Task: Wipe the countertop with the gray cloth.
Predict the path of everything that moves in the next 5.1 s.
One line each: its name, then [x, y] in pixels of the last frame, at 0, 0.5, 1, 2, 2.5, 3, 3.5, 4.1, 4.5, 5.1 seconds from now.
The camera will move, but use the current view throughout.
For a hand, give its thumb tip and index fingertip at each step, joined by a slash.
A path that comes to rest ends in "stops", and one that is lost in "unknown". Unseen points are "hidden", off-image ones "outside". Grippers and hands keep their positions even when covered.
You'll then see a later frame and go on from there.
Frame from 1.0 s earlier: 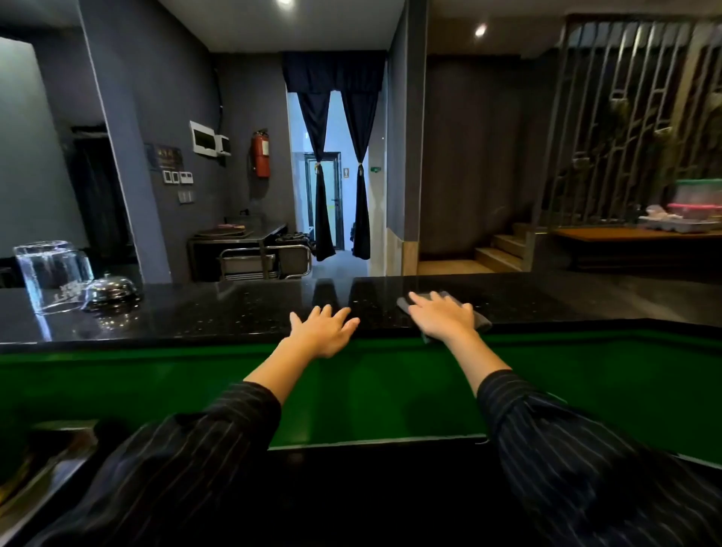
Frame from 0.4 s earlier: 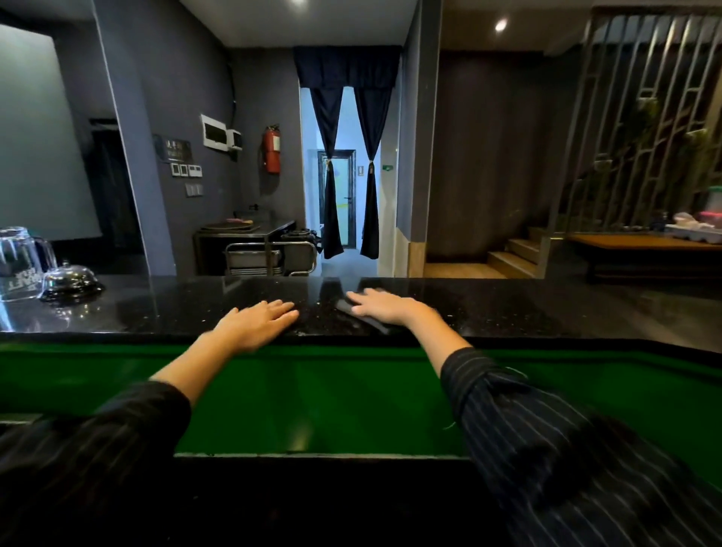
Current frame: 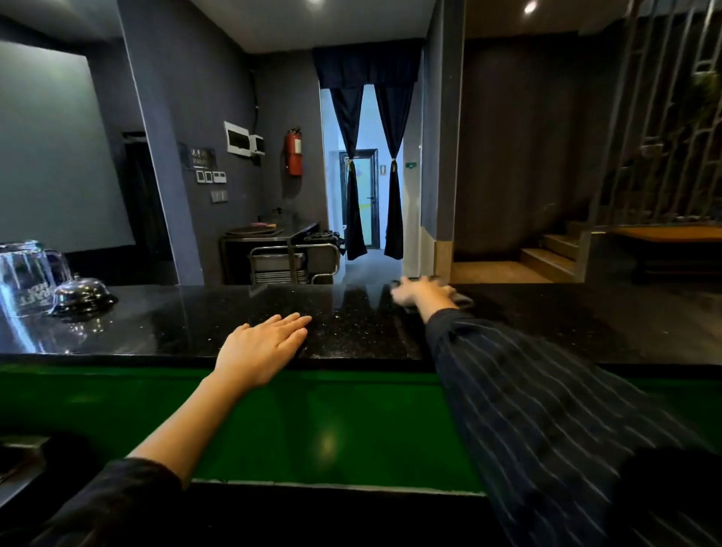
gray cloth: [432, 297] [408, 295] [289, 304] [241, 300] [229, 315] [236, 335] [244, 332] [155, 307] [198, 299] [240, 291]
left hand: [302, 330]/[310, 309] [300, 329]/[309, 310] [298, 328]/[306, 309] [163, 312]/[172, 305] [228, 310]/[229, 306] [244, 334]/[263, 317] [264, 339]/[278, 324] [160, 315]/[163, 311] [210, 312]/[216, 308] [251, 302]/[266, 290]
right hand: [395, 292]/[408, 279] [381, 292]/[388, 281] [279, 303]/[280, 292] [191, 284]/[233, 288] [287, 317]/[297, 311] [307, 305]/[315, 320] [284, 313]/[292, 316] [179, 318]/[195, 323] [185, 323]/[197, 316] [190, 323]/[213, 313]

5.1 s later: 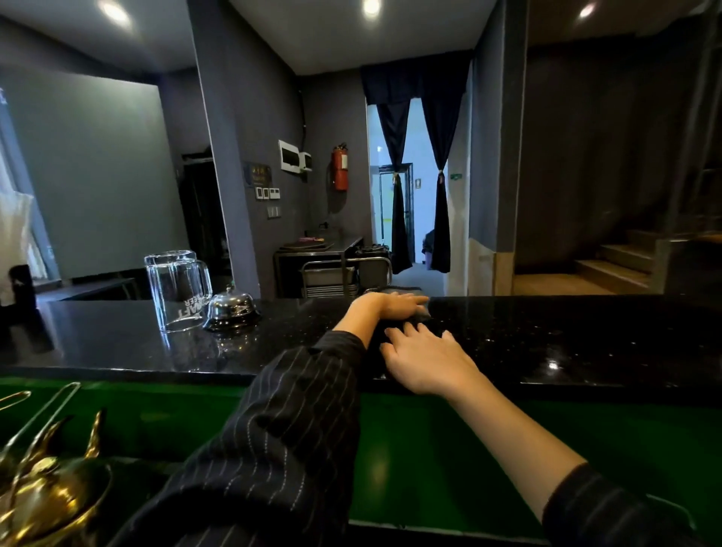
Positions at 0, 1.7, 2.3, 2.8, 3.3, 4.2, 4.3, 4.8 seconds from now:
gray cloth: [400, 303] [569, 323] [460, 317] [689, 309] [497, 325] [625, 349] [545, 339] [260, 393]
left hand: [421, 316]/[424, 303] [629, 345]/[596, 328] [500, 322]/[469, 308] outside [527, 331]/[516, 316] [596, 361]/[613, 342] [514, 348]/[513, 325] [217, 424]/[210, 418]
right hand: [386, 340]/[391, 329] [664, 339]/[649, 332] outside outside outside outside/[639, 331] [632, 408]/[575, 359] [298, 349]/[309, 367]

